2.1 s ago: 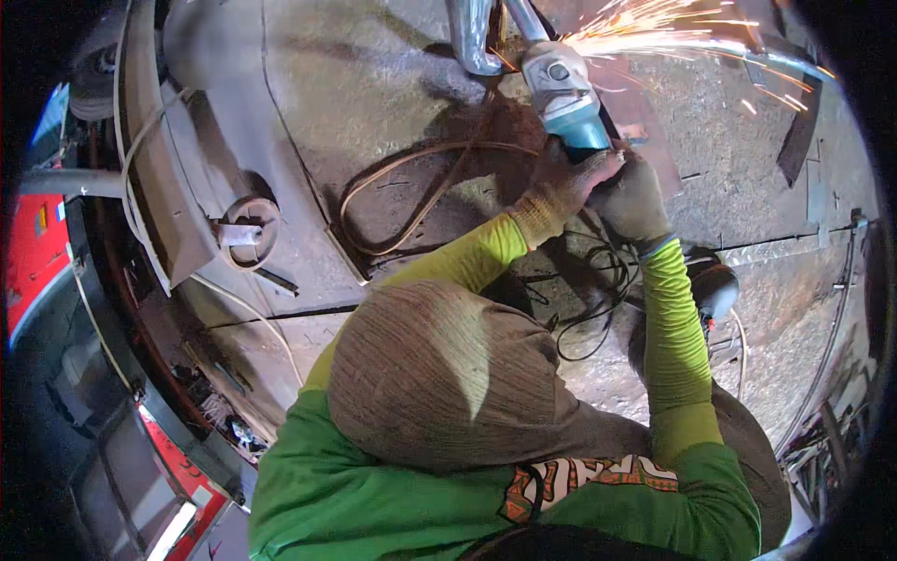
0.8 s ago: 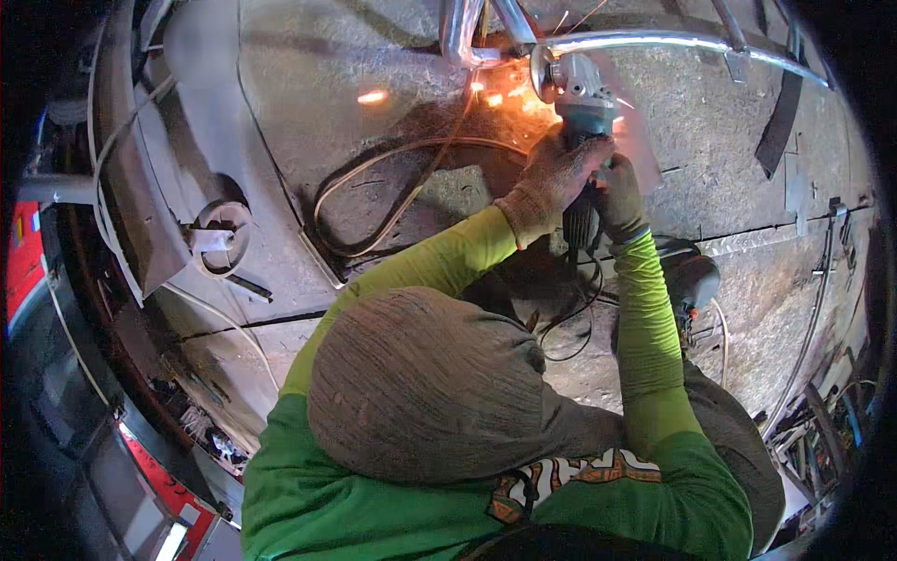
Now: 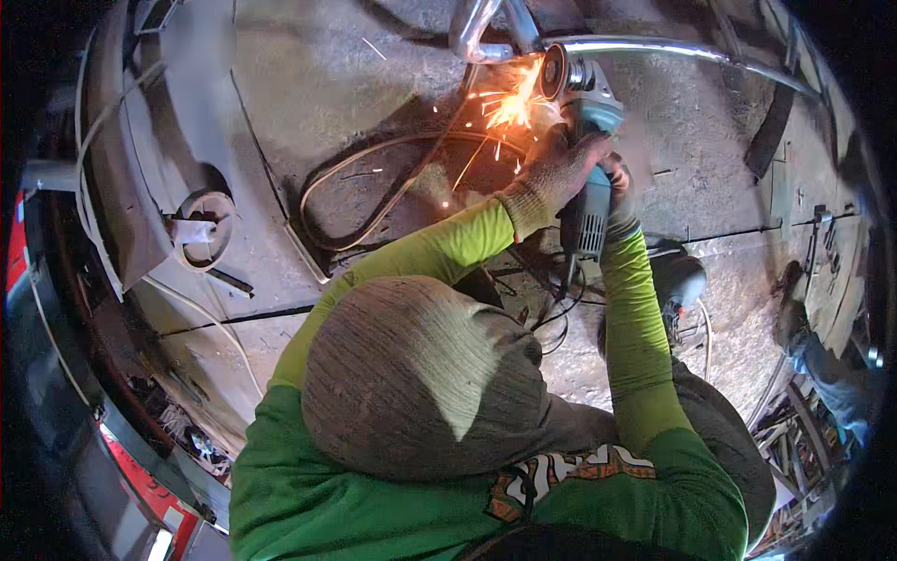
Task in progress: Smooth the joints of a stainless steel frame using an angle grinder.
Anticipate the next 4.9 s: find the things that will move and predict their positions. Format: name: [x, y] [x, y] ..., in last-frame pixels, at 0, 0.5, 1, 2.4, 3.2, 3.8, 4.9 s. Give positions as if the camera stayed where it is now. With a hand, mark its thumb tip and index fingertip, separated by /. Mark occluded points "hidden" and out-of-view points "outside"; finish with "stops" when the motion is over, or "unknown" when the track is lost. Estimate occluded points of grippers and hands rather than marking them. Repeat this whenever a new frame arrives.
teal angle grinder: [590, 140] [577, 144] [565, 149] [550, 153] [543, 147] [540, 142] [544, 162]
left hand: [612, 148]/[614, 149] [578, 149]/[563, 150] [570, 157]/[549, 153] [561, 151]/[564, 142] [568, 156]/[558, 150] [565, 150]/[559, 167] [578, 192]/[568, 177]
right hand: [607, 166]/[587, 156] [588, 147]/[564, 142] [590, 155]/[558, 148] [553, 214]/[545, 199] [553, 187]/[535, 191] [573, 175]/[534, 189] [539, 244]/[533, 218]

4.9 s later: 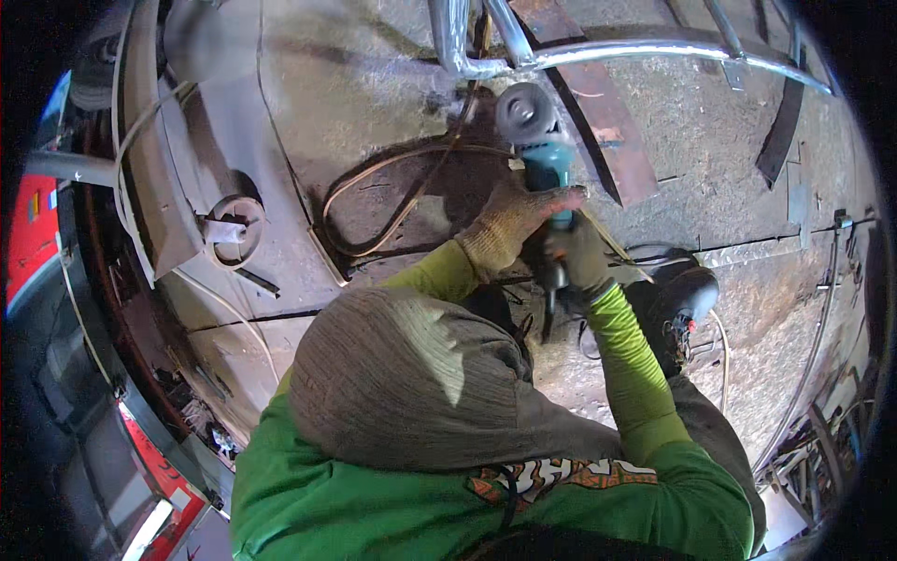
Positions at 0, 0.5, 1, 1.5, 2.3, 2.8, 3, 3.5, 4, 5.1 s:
teal angle grinder: [545, 171] [551, 167] [541, 150] [549, 147] [571, 146] [540, 158] [549, 151] [608, 114] [600, 58] [598, 163]
left hand: [576, 199]/[568, 185] [573, 203]/[568, 179] [566, 181]/[544, 151] [575, 177]/[556, 149] [597, 174]/[580, 161] [568, 187]/[528, 152] [572, 186]/[534, 139] [634, 159]/[606, 130] [624, 71]/[646, 76] [513, 163]/[500, 150]
right hand: [542, 252]/[539, 227] [538, 232]/[544, 212] [526, 212]/[532, 198] [533, 204]/[549, 187] [548, 196]/[574, 174] [530, 213]/[536, 196] [539, 209]/[546, 193] [598, 164]/[610, 148] [642, 107]/[648, 110] [610, 215]/[575, 205]

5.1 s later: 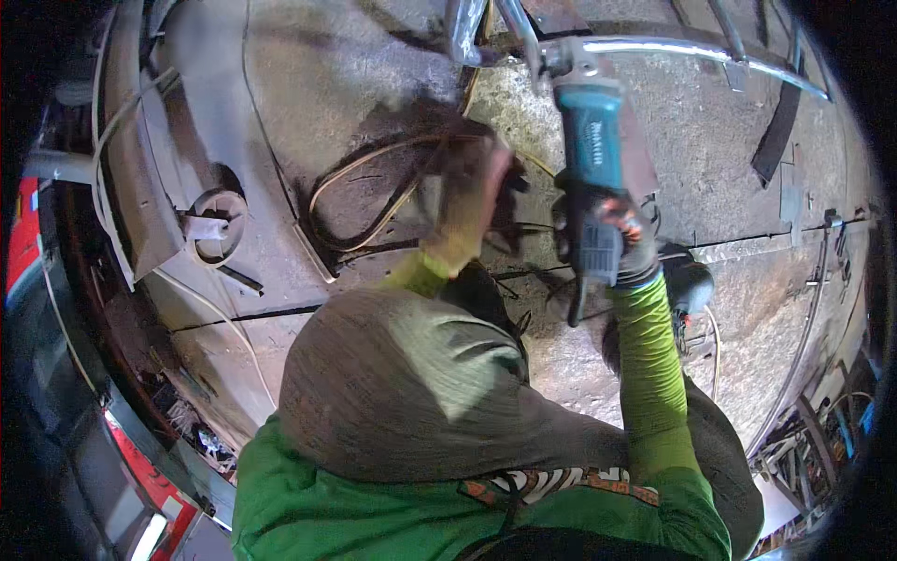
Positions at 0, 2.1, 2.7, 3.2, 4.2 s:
teal angle grinder: [591, 154] [628, 133] [610, 104] [576, 111] [531, 114]
left hand: [503, 155]/[489, 142] [571, 178]/[578, 164] [551, 177]/[550, 161] [597, 161]/[598, 146] [562, 146]/[560, 129]
right hand: [604, 208]/[568, 197] [607, 171]/[609, 166] [593, 146]/[608, 139] [573, 171]/[581, 144] [539, 189]/[564, 121]

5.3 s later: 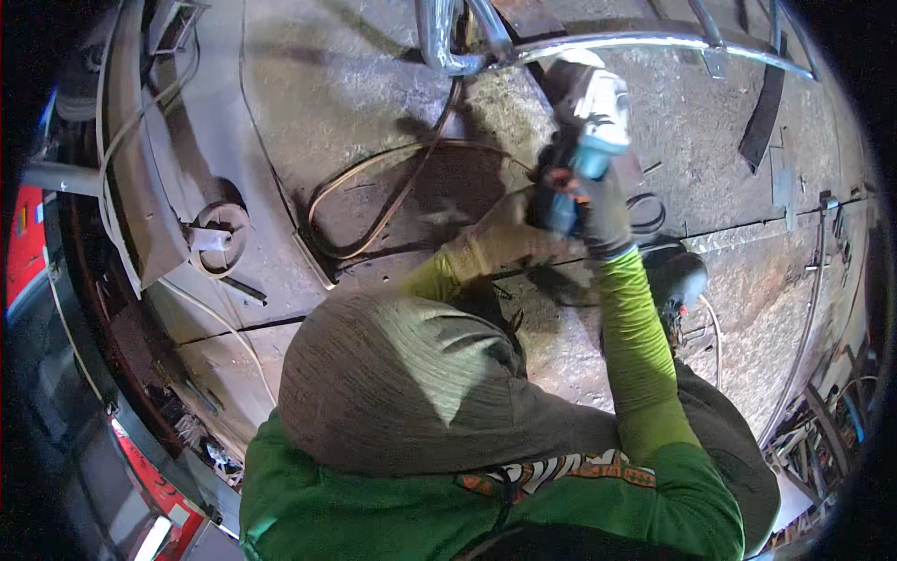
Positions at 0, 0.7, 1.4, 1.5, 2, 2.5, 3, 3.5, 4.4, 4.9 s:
teal angle grinder: [586, 143] [577, 128] [522, 144] [527, 153] [481, 112] [479, 117] [512, 174] [606, 129] [577, 116] [576, 119]
left hand: [560, 199]/[570, 189] [589, 244]/[575, 184] [529, 167]/[530, 148] [544, 172]/[547, 158] [504, 126]/[517, 125] [500, 172]/[511, 134] [550, 205]/[538, 177] [625, 161]/[617, 153] [581, 100]/[585, 110] [585, 110]/[591, 113]
right hand: [563, 175]/[567, 160] [546, 153]/[570, 144] [508, 229]/[538, 150] [513, 229]/[536, 160] [486, 183]/[506, 133] [494, 192]/[510, 141] [527, 247]/[519, 191] [649, 168]/[618, 166] [621, 145]/[594, 136] [610, 147]/[589, 145]

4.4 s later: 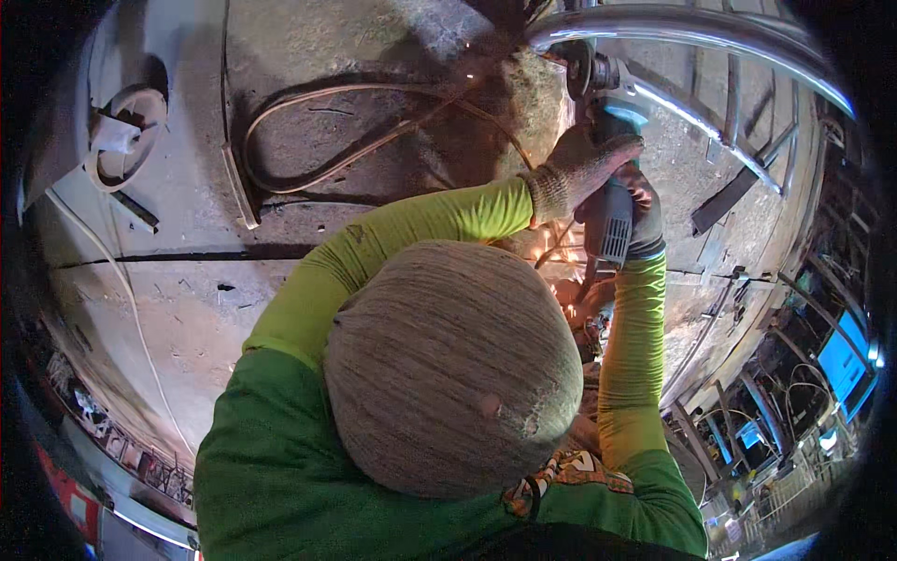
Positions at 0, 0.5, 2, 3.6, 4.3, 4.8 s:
teal angle grinder: [612, 147] [607, 148] [621, 149] [614, 152] [546, 123] [524, 126]
left hand: [637, 146]/[629, 151] [631, 153]/[628, 154] [647, 172]/[640, 173] [641, 207]/[645, 195] [551, 146]/[555, 138] [530, 145]/[539, 143]
right hand: [630, 186]/[610, 167] [622, 184]/[599, 170] [632, 192]/[603, 173] [579, 218]/[612, 183] [529, 212]/[535, 181] [501, 205]/[527, 176]

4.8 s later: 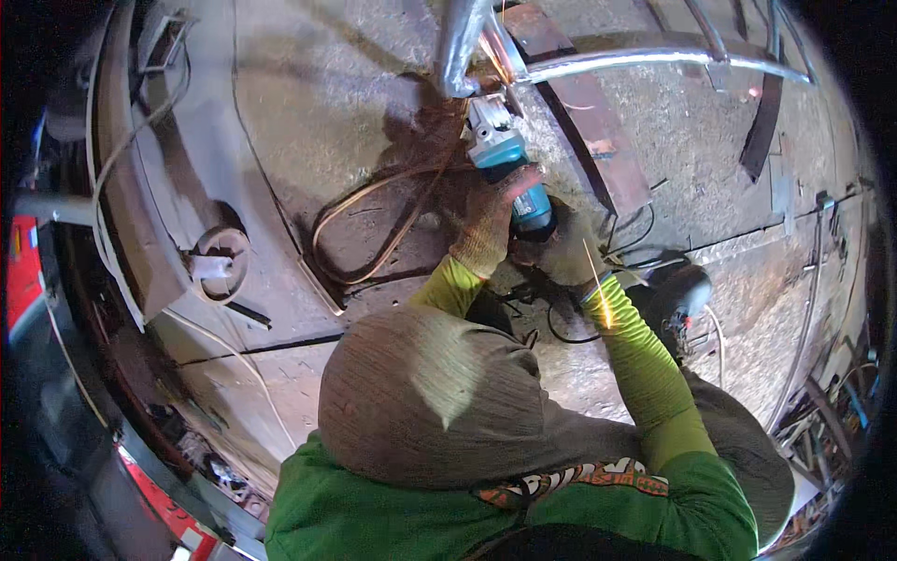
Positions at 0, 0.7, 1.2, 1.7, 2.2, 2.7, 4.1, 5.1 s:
teal angle grinder: [505, 161] [487, 161] [485, 160] [482, 162] [491, 165] [506, 167] [533, 130] [585, 151]
left hand: [519, 175]/[532, 168] [497, 179]/[498, 169] [504, 179]/[507, 171] [501, 176]/[507, 171] [509, 184]/[511, 177] [517, 180]/[525, 180] [556, 167]/[558, 156] [614, 191]/[579, 158]
right hand: [513, 242]/[528, 205] [494, 243]/[517, 202] [498, 240]/[520, 201] [496, 240]/[516, 201] [506, 242]/[528, 194] [513, 238]/[536, 198] [537, 209]/[553, 172] [574, 213]/[582, 204]

